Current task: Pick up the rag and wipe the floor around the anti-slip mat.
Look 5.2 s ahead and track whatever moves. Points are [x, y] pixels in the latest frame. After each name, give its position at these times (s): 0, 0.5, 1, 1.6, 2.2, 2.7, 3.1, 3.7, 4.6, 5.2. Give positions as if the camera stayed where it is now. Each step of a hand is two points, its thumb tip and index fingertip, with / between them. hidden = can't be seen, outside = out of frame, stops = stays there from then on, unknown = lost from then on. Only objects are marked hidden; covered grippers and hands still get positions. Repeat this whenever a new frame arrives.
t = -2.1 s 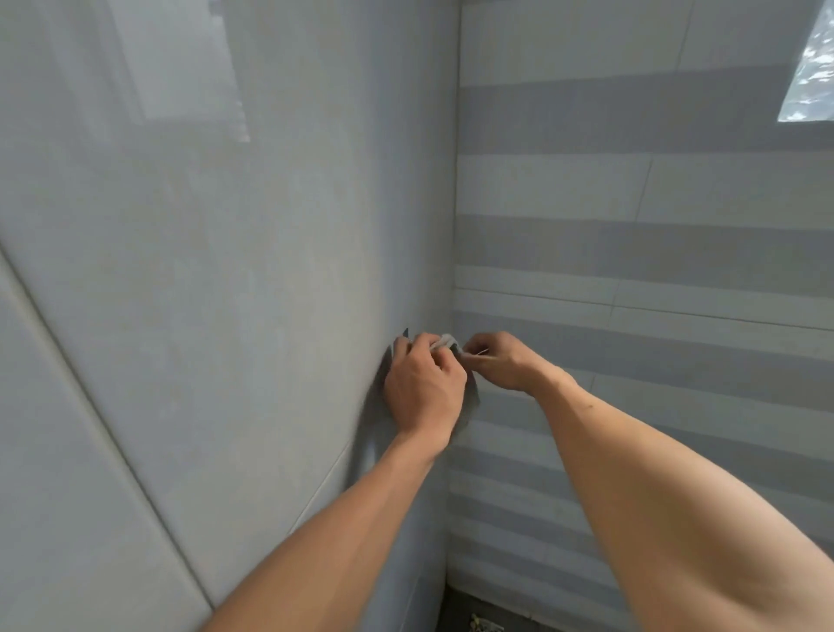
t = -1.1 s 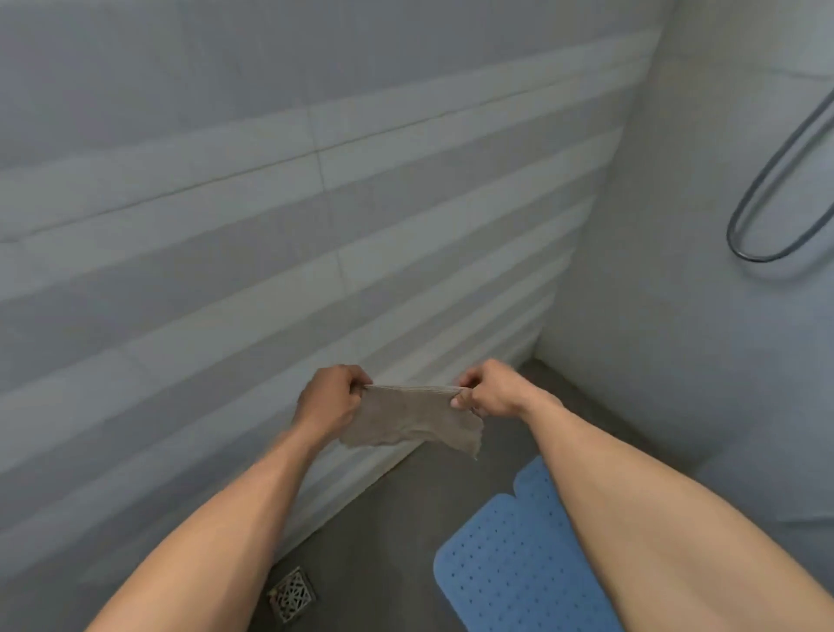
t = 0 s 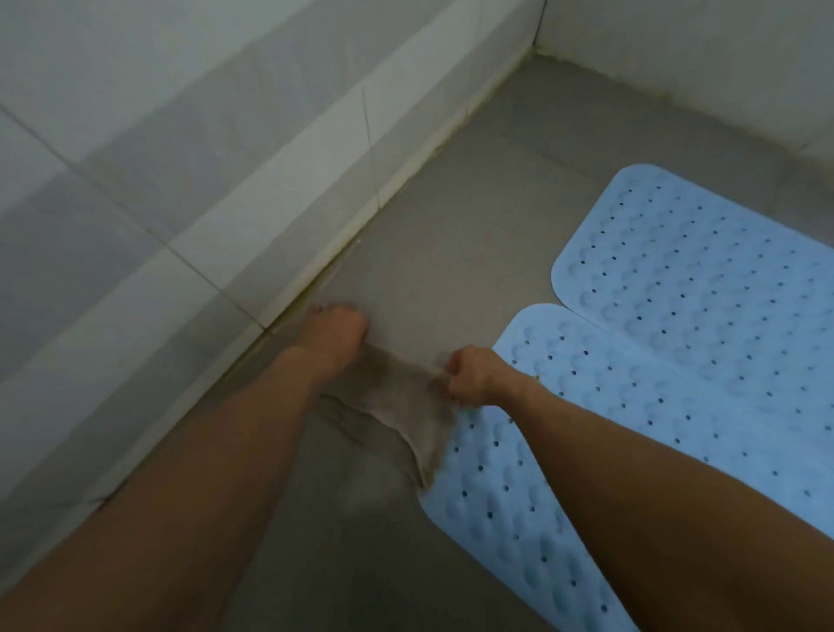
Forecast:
gray-brown rag: [391, 404] [388, 384] [430, 320] [505, 232] [512, 198] [526, 171] [594, 139] [665, 143] [758, 184] [757, 185]
left hand: [351, 336]/[357, 329] [373, 363]/[365, 326] [414, 297]/[409, 261] [496, 208]/[493, 181] [501, 175]/[500, 150] [518, 152]/[510, 130] [584, 120]/[573, 99] [658, 121]/[643, 100] [747, 162]/[732, 141] [745, 164]/[731, 142]
right hand: [441, 388]/[455, 390] [404, 385]/[422, 351] [443, 306]/[467, 275] [523, 215]/[545, 192] [525, 180]/[549, 162] [545, 153]/[561, 132] [611, 123]/[621, 102] [684, 132]/[690, 114] [777, 185]/[781, 164] [779, 183]/[781, 162]

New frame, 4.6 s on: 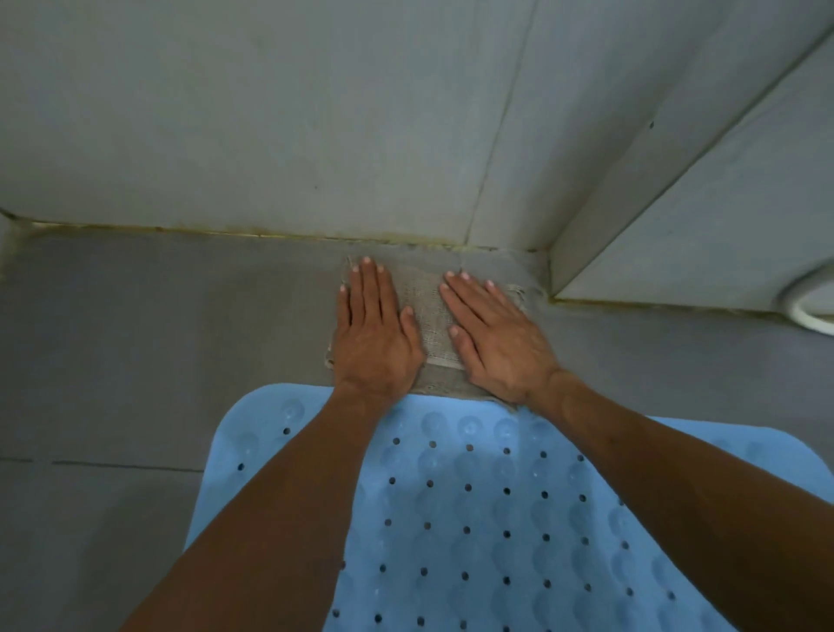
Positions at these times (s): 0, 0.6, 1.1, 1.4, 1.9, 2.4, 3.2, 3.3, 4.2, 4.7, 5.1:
gray-brown rag: [434, 328] [434, 331] [436, 333] [538, 354] [740, 378] outside outside outside outside outside outside
left hand: [402, 307]/[374, 272] [403, 308]/[375, 272] [417, 312]/[392, 270] [515, 339]/[480, 296] [731, 368]/[697, 320] outside outside outside outside outside outside
right hand: [455, 325]/[450, 282] [456, 323]/[449, 280] [458, 330]/[452, 283] [560, 357]/[543, 310] [780, 384]/[758, 336] outside outside outside outside outside outside

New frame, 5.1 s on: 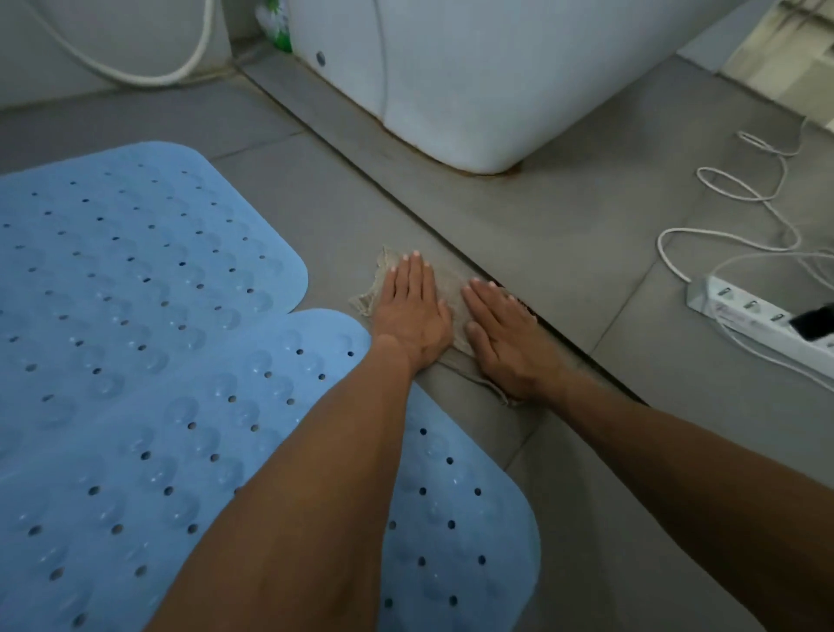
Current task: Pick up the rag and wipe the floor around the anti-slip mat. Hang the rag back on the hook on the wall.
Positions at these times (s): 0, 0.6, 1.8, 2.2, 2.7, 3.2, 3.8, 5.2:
gray-brown rag: [453, 323] [581, 443] outside outside outside outside hidden hidden
left hand: [441, 298]/[422, 261] [576, 417]/[566, 365] outside outside outside outside unknown
right hand: [472, 325]/[468, 290] [609, 454]/[610, 408] outside outside outside outside unknown

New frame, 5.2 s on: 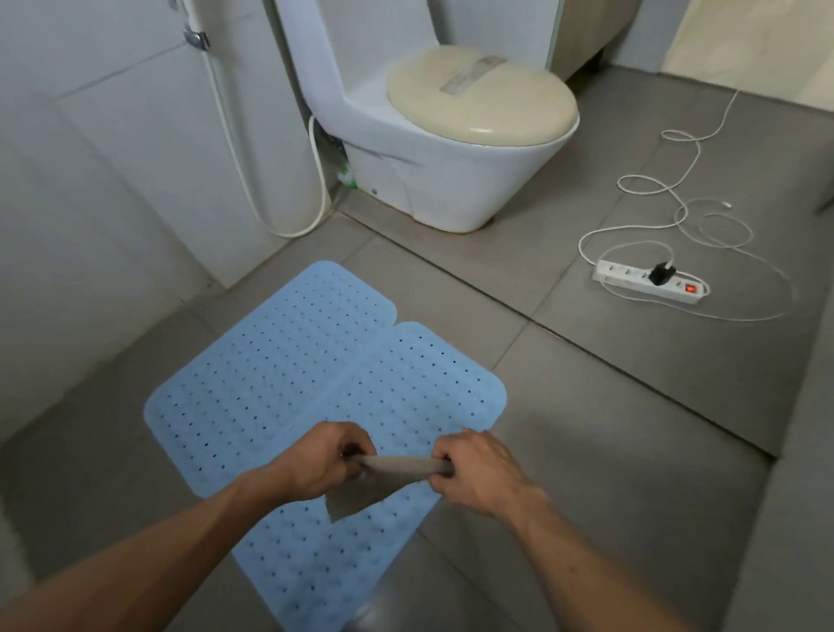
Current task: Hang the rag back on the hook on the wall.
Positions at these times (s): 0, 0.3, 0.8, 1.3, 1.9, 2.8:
gray-brown rag: [386, 477] [448, 420] [363, 86] outside hidden hidden
left hand: [359, 468]/[369, 463] [367, 407]/[378, 403] [303, 130]/[305, 120] outside unknown
right hand: [436, 473]/[440, 468] [469, 396]/[486, 390] [424, 62]/[433, 54] outside unknown

